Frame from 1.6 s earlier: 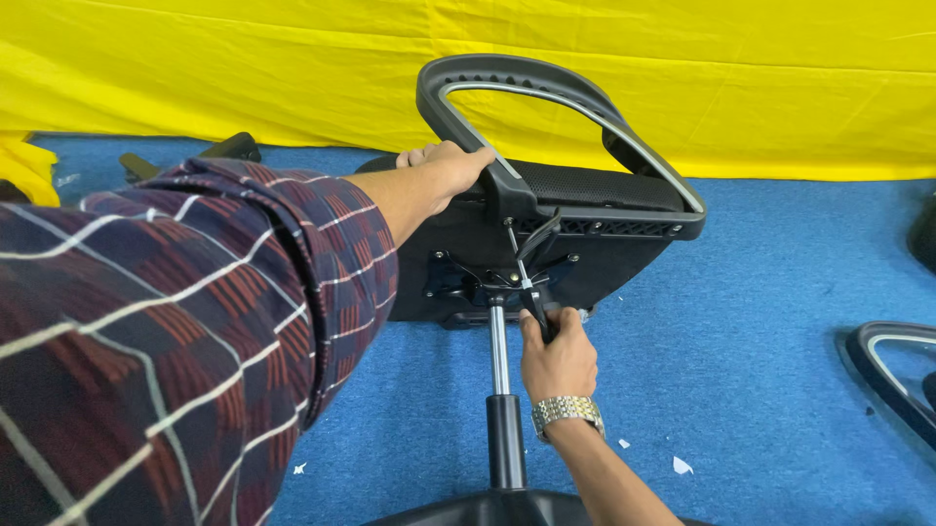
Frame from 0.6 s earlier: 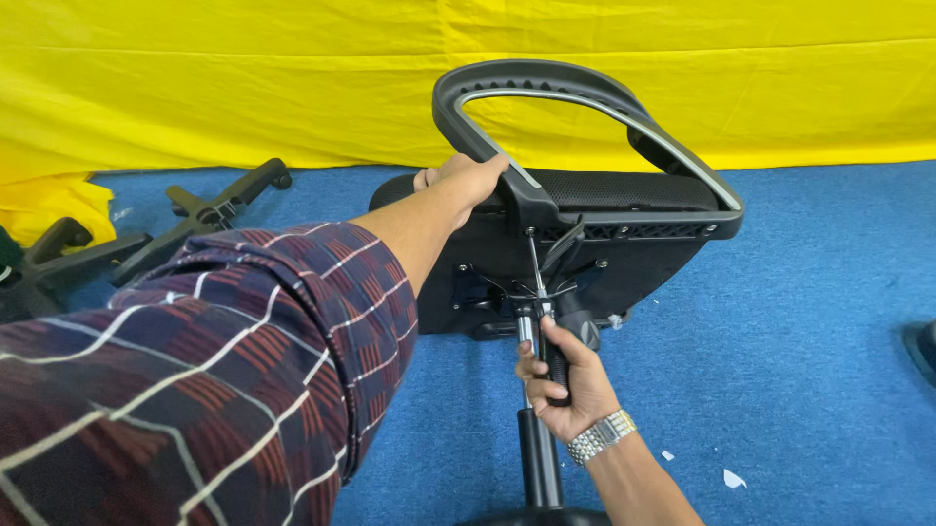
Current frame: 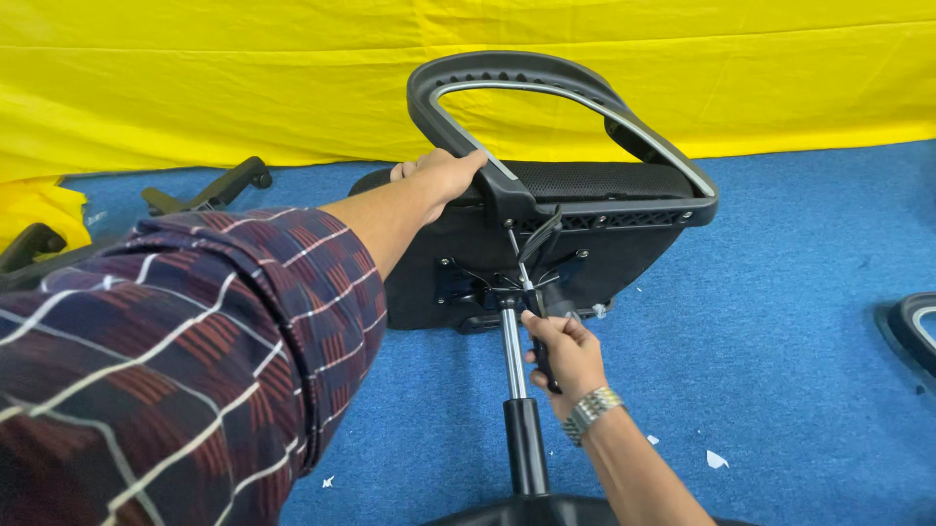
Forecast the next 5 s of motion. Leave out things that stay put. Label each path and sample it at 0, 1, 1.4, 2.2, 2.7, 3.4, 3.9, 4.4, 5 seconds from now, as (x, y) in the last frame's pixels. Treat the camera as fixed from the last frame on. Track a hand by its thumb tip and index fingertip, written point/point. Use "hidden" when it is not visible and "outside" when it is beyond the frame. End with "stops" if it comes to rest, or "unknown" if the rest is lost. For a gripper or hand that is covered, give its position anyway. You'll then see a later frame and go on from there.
right hand: (531, 311)/(544, 331) (518, 311)/(517, 328) (532, 305)/(518, 330) (526, 319)/(543, 342) (519, 310)/(522, 326) (537, 313)/(546, 336) (529, 309)/(532, 335) (534, 312)/(539, 335) (521, 313)/(532, 337)

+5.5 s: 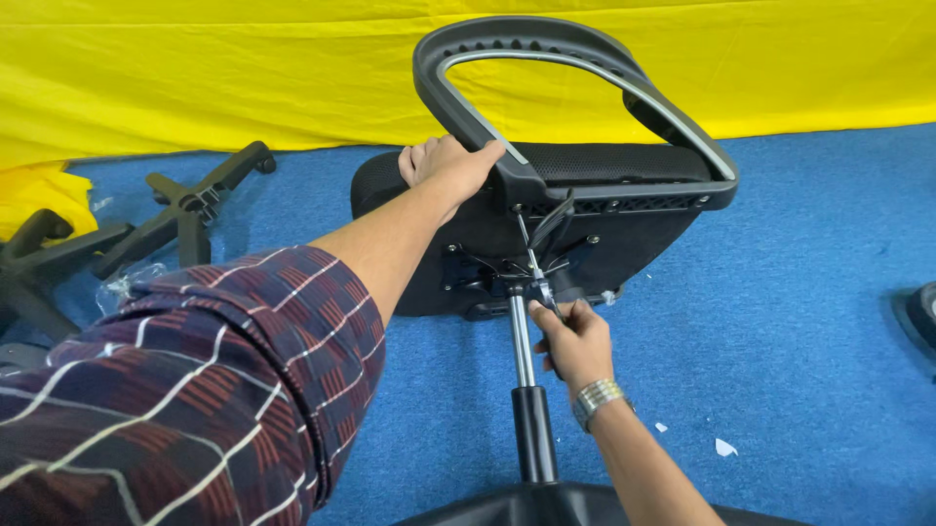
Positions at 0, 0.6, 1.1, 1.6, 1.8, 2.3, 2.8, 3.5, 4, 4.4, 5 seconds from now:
right hand: (535, 304)/(546, 321) (541, 301)/(556, 316) (552, 285)/(525, 305) (548, 287)/(528, 309) (536, 291)/(530, 313) (538, 280)/(523, 302) (535, 261)/(515, 292) (544, 268)/(525, 303) (537, 290)/(548, 302) (542, 275)/(524, 303) (573, 270)/(539, 288)

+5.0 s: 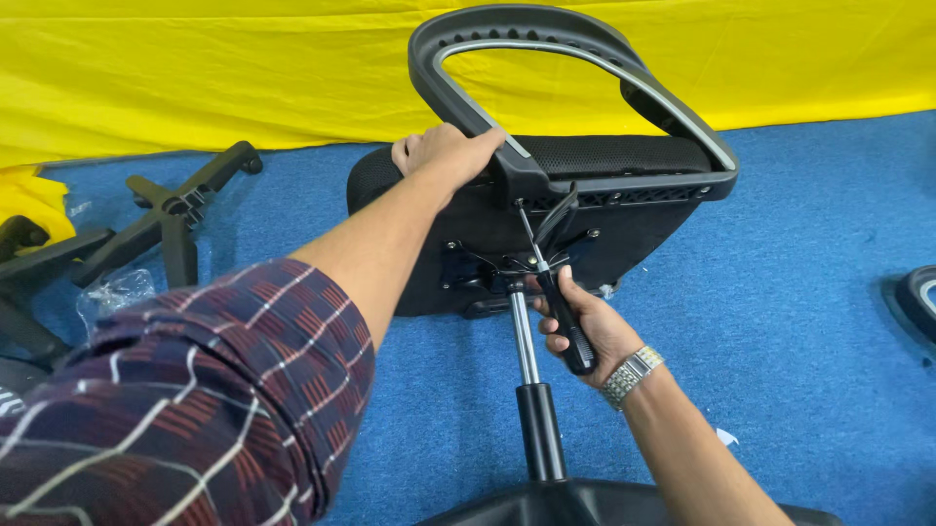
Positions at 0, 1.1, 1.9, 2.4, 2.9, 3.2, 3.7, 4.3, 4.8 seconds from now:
black-handled screwdriver: (548, 283) (540, 281) (537, 272) (546, 270) (535, 277) (533, 273) (544, 282) (636, 261) (636, 259)
left hand: (504, 134)/(466, 150) (507, 142)/(460, 139) (488, 185)/(509, 194) (512, 126)/(453, 134) (504, 127)/(444, 133) (499, 127)/(440, 132) (503, 134)/(443, 135) (506, 132)/(440, 127) (579, 185)/(565, 122)
right hand: (568, 266)/(534, 286) (532, 283)/(524, 297) (539, 285)/(554, 280) (548, 278)/(536, 302) (549, 280)/(532, 302) (544, 277)/(531, 304) (550, 298)/(535, 303) (630, 274)/(638, 252) (630, 273)/(630, 252)

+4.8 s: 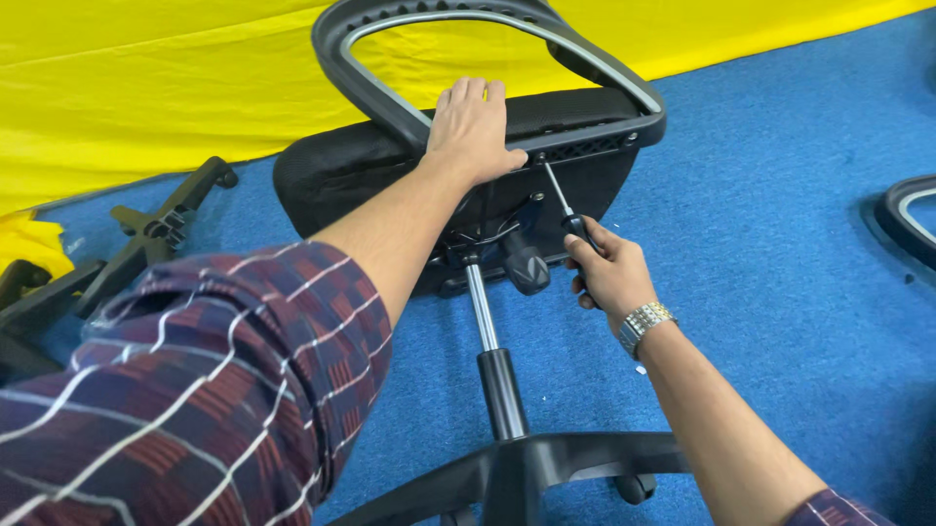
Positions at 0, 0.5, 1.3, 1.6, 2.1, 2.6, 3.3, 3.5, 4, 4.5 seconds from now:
black-handled screwdriver: (575, 225) (575, 228) (567, 233) (569, 229) (567, 236) (576, 233) (575, 235) (577, 237) (653, 215) (644, 205)
left hand: (514, 157)/(489, 94) (536, 179)/(495, 101) (531, 181)/(499, 128) (534, 179)/(503, 137) (533, 180)/(505, 137) (533, 179)/(504, 136) (533, 178)/(501, 139) (533, 178)/(501, 139) (534, 177)/(521, 86) (588, 158)/(567, 100)
right hand: (567, 241)/(570, 219) (574, 248)/(590, 250) (577, 249)/(579, 269) (586, 232)/(565, 246) (584, 240)/(565, 268) (578, 246)/(592, 266) (580, 241)/(580, 266) (592, 237)/(577, 262) (651, 230)/(647, 238) (637, 222)/(629, 225)

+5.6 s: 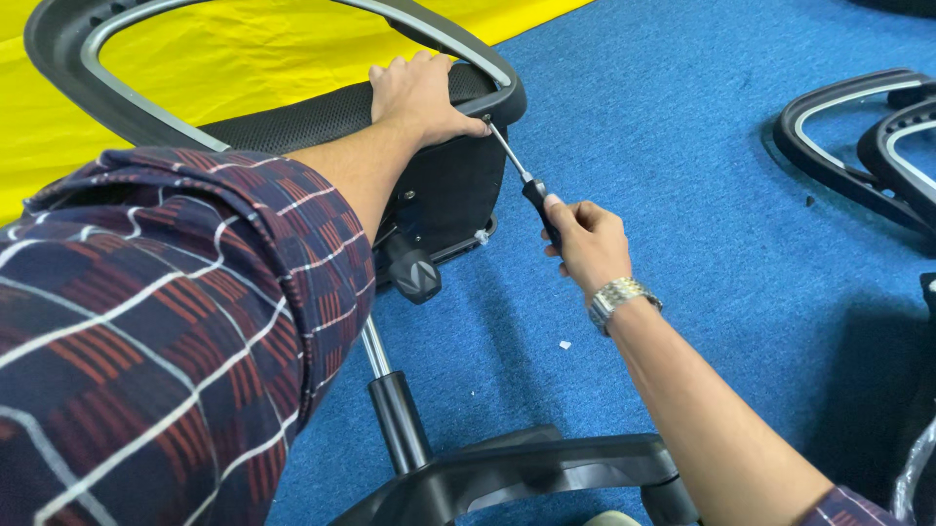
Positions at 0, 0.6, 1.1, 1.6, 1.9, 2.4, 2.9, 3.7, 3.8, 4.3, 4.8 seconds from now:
right hand: (552, 202)/(555, 230) (557, 189)/(556, 228) (558, 205)/(571, 227) (558, 198)/(566, 225) (568, 192)/(540, 222) (568, 178)/(536, 220) (562, 178)/(534, 214) (541, 208)/(551, 215) (544, 211)/(555, 217) (540, 211)/(550, 219) (565, 188)/(542, 213)

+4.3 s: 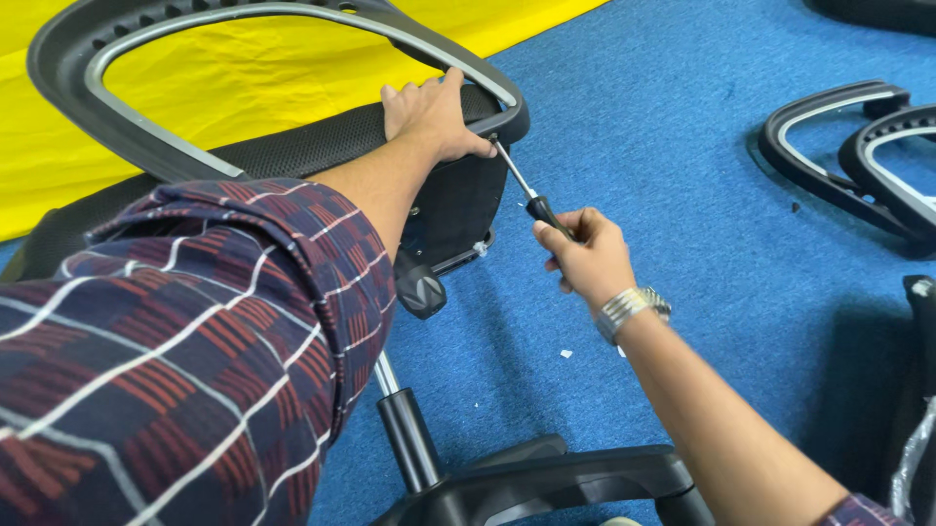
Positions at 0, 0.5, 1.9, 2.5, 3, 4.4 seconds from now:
black-handled screwdriver: (540, 207) (537, 204) (540, 207) (542, 209) (556, 201) (702, 418)
left hand: (492, 158)/(457, 79) (497, 152)/(462, 82) (485, 160)/(457, 79) (484, 160)/(461, 80) (490, 153)/(462, 74) (478, 144)/(480, 69)
right hand: (542, 224)/(552, 232) (568, 201)/(545, 226) (562, 199)/(540, 227) (559, 200)/(544, 234) (555, 210)/(581, 219) (656, 470)/(692, 469)

